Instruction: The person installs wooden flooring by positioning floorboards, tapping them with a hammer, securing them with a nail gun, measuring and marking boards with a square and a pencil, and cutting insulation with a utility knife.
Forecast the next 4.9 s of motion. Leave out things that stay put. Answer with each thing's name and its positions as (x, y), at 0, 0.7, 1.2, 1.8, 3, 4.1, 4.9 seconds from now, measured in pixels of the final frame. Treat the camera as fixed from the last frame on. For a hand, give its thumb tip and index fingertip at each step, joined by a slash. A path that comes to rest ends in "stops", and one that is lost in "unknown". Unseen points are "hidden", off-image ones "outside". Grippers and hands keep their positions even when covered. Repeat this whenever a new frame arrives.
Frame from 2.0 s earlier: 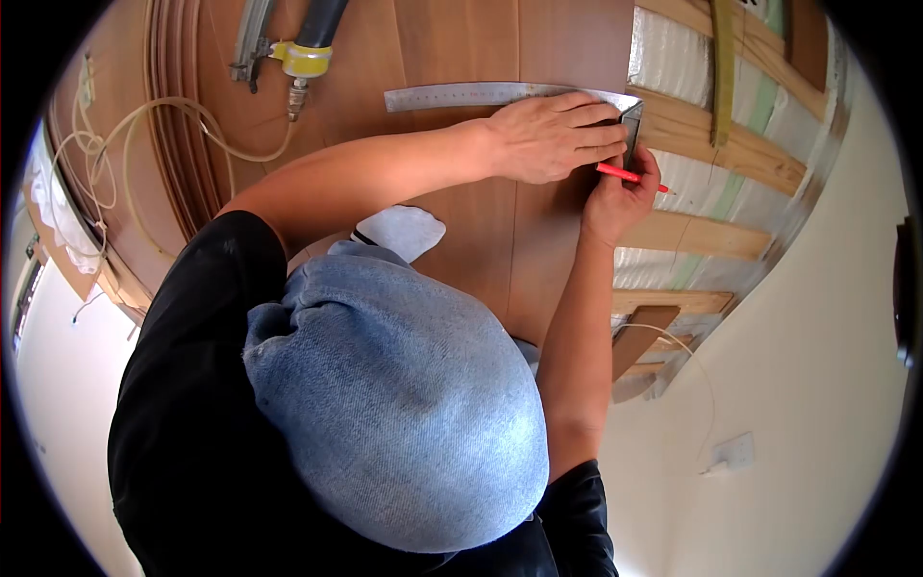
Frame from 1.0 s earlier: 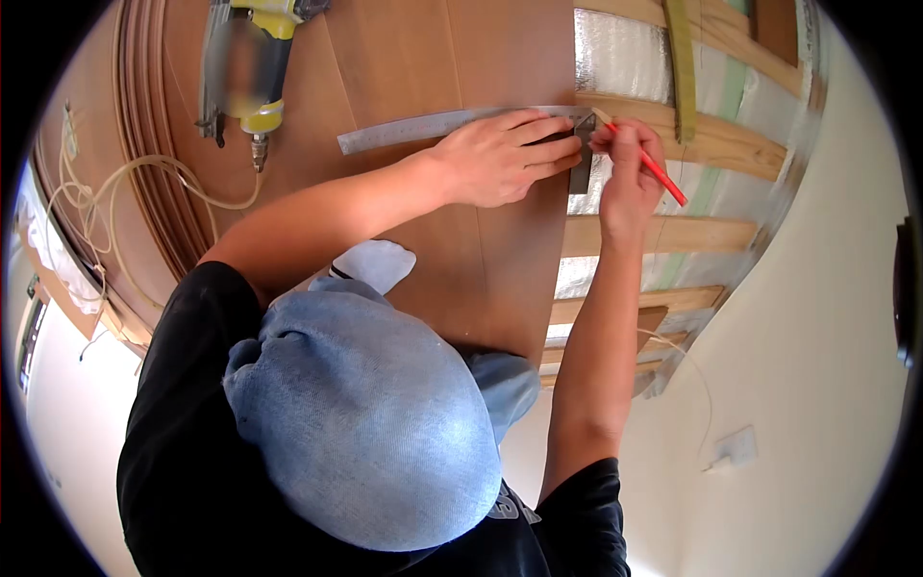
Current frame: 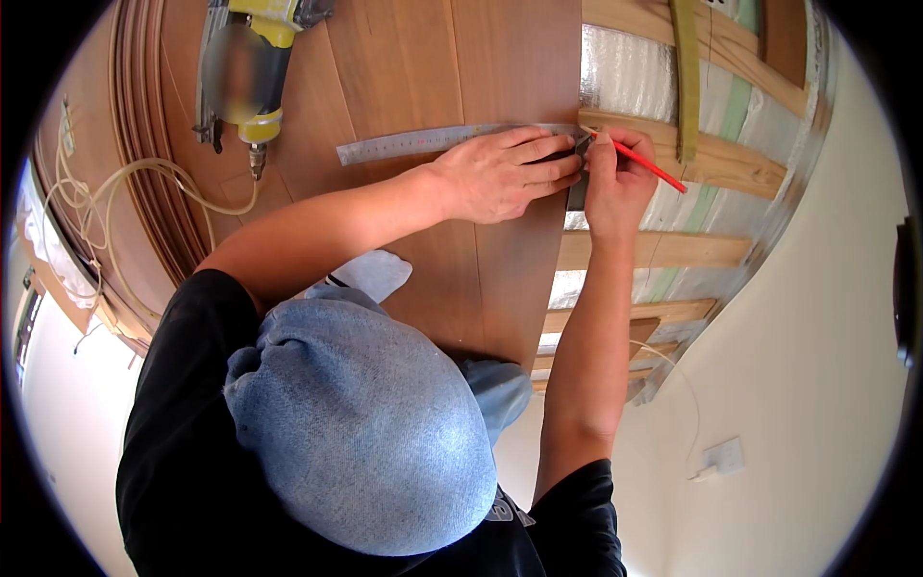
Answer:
metal try square: (490, 133) (492, 137) (654, 139) (729, 184) stops
red pencil: (639, 160) (663, 204) (672, 268) (576, 388) (685, 461) hidden (353, 415)
white charger with cable: (707, 472) (707, 472) hidden hidden (701, 490) (439, 450) (444, 463)
right hand: (595, 136)/(599, 133) (631, 167)/(639, 159) (674, 242)/(690, 247) (570, 381)/(584, 381) (710, 478)/(708, 466) (432, 434)/(432, 434) (369, 409)/(361, 408)

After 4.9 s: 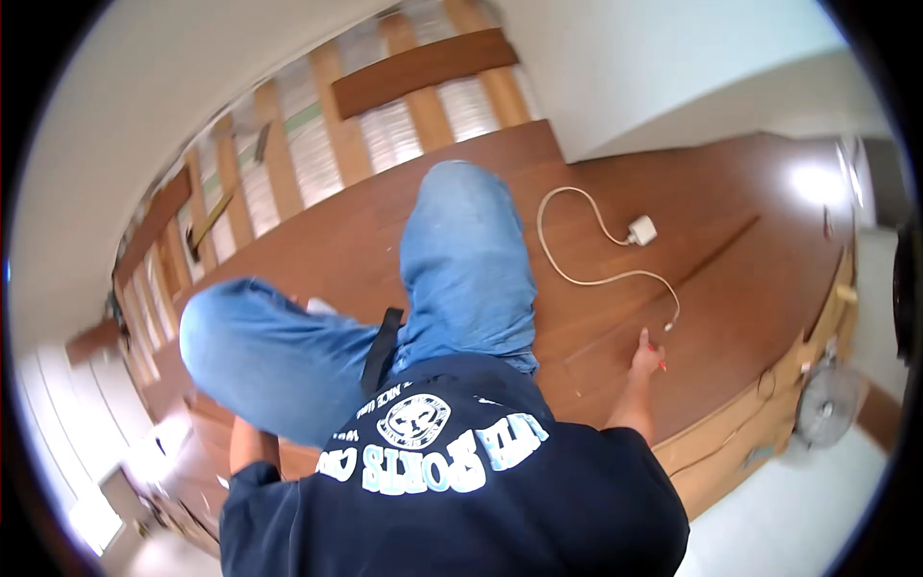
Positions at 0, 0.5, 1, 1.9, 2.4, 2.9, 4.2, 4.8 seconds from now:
red pencil: (658, 356) hidden hidden (385, 155) (366, 101) (438, 74) (458, 81) (451, 86)
long brown floorboard: (663, 310) (691, 332) (715, 414) (166, 205) (307, 171) (353, 138) (398, 164) (349, 133)
left hand: (299, 306)/(294, 293) (295, 273)/(292, 261) (298, 251)/(295, 237) (147, 222)/(158, 190) (232, 245)/(242, 236) (266, 209)/(282, 210) (229, 224)/(225, 231) (325, 122)/(324, 94)
right hand: (648, 332)/(654, 343) (674, 355)/(670, 362) (704, 410)/(694, 407) (376, 156)/(401, 150) (351, 124)/(377, 111) (419, 92)/(440, 83) (443, 94)/(457, 85) (441, 98)/(447, 83)

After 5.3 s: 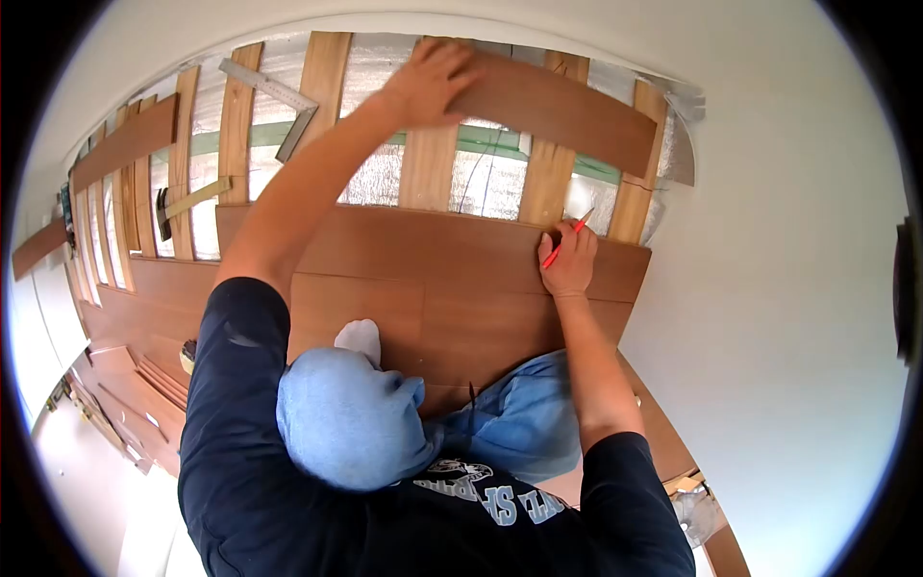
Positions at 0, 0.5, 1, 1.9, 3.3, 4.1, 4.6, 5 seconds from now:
red pencil: (567, 239) (568, 243) (428, 341) (420, 321) stops
short brown floorboard offcut: (548, 105) (540, 77) stops
claw hammer with yellow-green handle: (190, 201) (190, 201) (190, 201) (420, 224) (516, 207) (240, 316) (228, 347) (230, 310)
left hand: (462, 117)/(486, 68) (333, 133)/(321, 110) (252, 151)/(234, 142) (380, 299)/(380, 272) (377, 293)/(383, 287) (220, 291)/(221, 280) (200, 333)/(199, 331) (210, 289)/(212, 289)
right hand: (546, 235)/(560, 224) (546, 240)/(553, 226) (444, 349)/(425, 326) (387, 204)/(396, 206) (520, 219)/(528, 198) (516, 252)/(544, 228) (525, 241)/(551, 217) (513, 241)/(549, 223)

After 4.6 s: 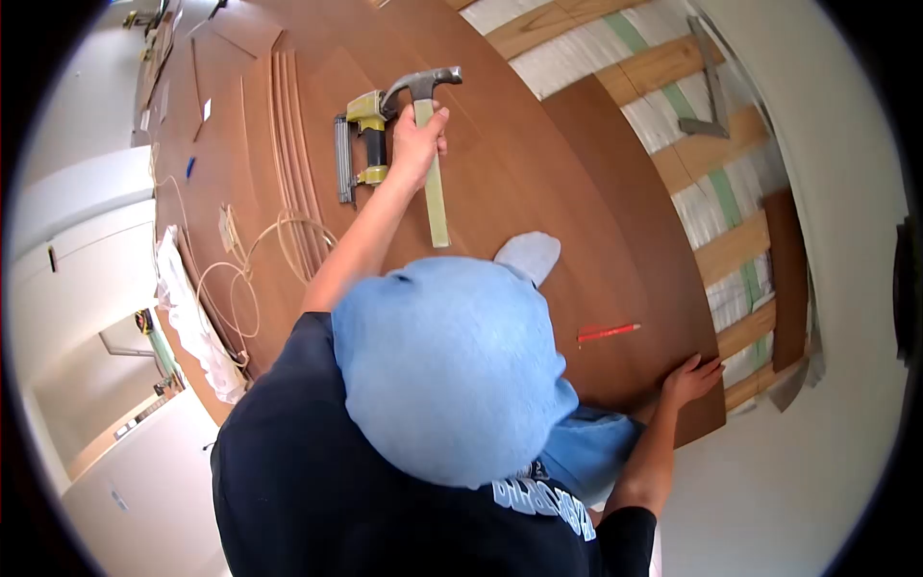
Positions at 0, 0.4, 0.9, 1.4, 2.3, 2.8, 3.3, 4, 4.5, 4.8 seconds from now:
metal try square: (714, 94) (714, 94) (714, 94) (714, 94) (714, 94) (728, 100) (788, 212) (673, 286) (675, 292) (676, 295)
red pencil: (609, 333) (609, 333) (609, 333) (609, 333) (609, 333) (608, 328) (687, 439) (679, 432) stops
claw hammer with yellow-green handle: (428, 151) (471, 131) (494, 65) (514, 67) (523, 46) (525, 37) stops
left hand: (450, 112)/(442, 109) (490, 98)/(485, 100) (516, 61)/(506, 46) (537, 66)/(525, 50) (558, 36)/(552, 17) (706, 148)/(710, 119) (781, 134)/(778, 127) (698, 255)/(712, 251) stops
right hand: (698, 356)/(721, 359) (691, 347)/(711, 360) (690, 344)/(710, 360) (690, 343)/(711, 359) (689, 342)/(713, 357) (623, 340)/(625, 330) (678, 446)/(687, 441) (673, 437)/(675, 434) (673, 434)/(673, 433) (679, 429)/(677, 429)

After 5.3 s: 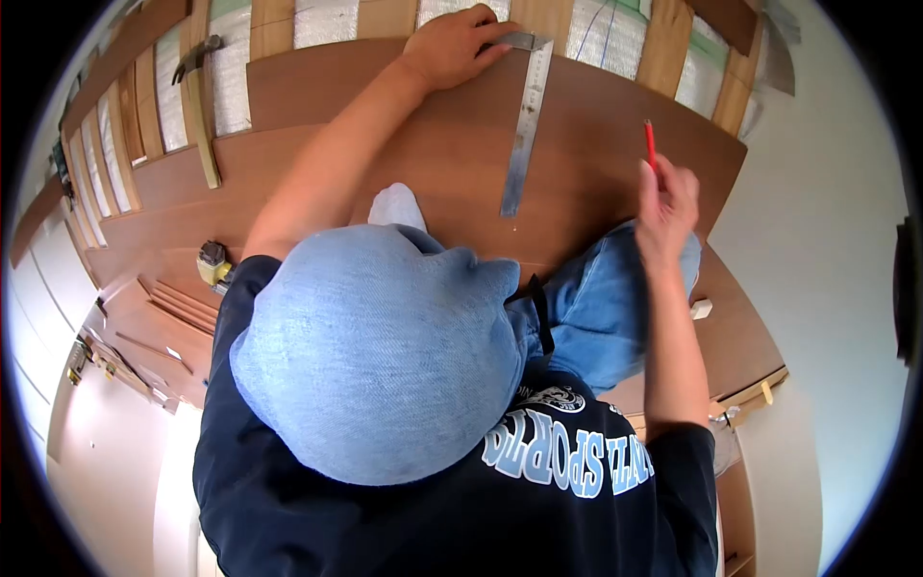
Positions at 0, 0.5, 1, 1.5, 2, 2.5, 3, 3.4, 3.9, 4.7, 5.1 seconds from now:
metal try square: (531, 104) (531, 104) (532, 104) (441, 89) (287, 194) (255, 225) (266, 219) stops
red pencil: (652, 153) (565, 101) (560, 109) (706, 219) (694, 183) hidden hidden hidden hidden hidden hidden
left hand: (506, 48)/(512, 30) (506, 45)/(513, 30) (507, 46)/(513, 30) (386, 72)/(384, 47) (277, 247)/(261, 244) (266, 267)/(259, 271) (306, 429)/(299, 423) (349, 489)/(340, 489) (319, 430)/(317, 428) (289, 410)/(284, 412) (291, 406)/(284, 409)
right hand: (645, 169)/(650, 157) (555, 106)/(561, 80) (552, 116)/(557, 88) (688, 221)/(694, 198) (650, 234)/(670, 204) (680, 260)/(677, 244) (607, 234)/(624, 217) (329, 297)/(312, 267) (318, 336)/(312, 324) (198, 400)/(196, 398) (212, 394)/(207, 397)

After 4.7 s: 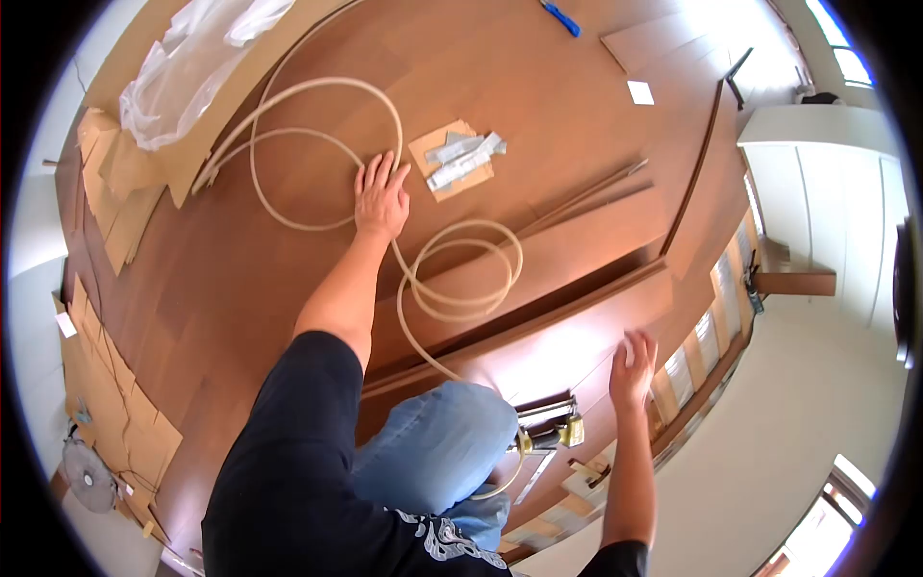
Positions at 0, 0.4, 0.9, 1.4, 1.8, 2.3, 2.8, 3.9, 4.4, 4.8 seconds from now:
blue utility knife: (560, 17) (560, 17) (553, 17) (619, 209) (545, 542) outside (312, 557) (323, 558) outside outside
left hand: (400, 188)/(405, 165) (399, 192)/(406, 163) (400, 198)/(407, 168) (405, 198)/(416, 172) (407, 176)/(415, 159) (491, 432)/(501, 420) outside (437, 576)/(436, 574) (457, 575)/outside outside
right hand: (623, 346)/(627, 333) (573, 81)/(584, 65) (558, 37)/(567, 25) (601, 241)/(602, 232) (541, 550)/(535, 539) outside (313, 557)/(313, 558) (327, 559)/(325, 561) outside outside

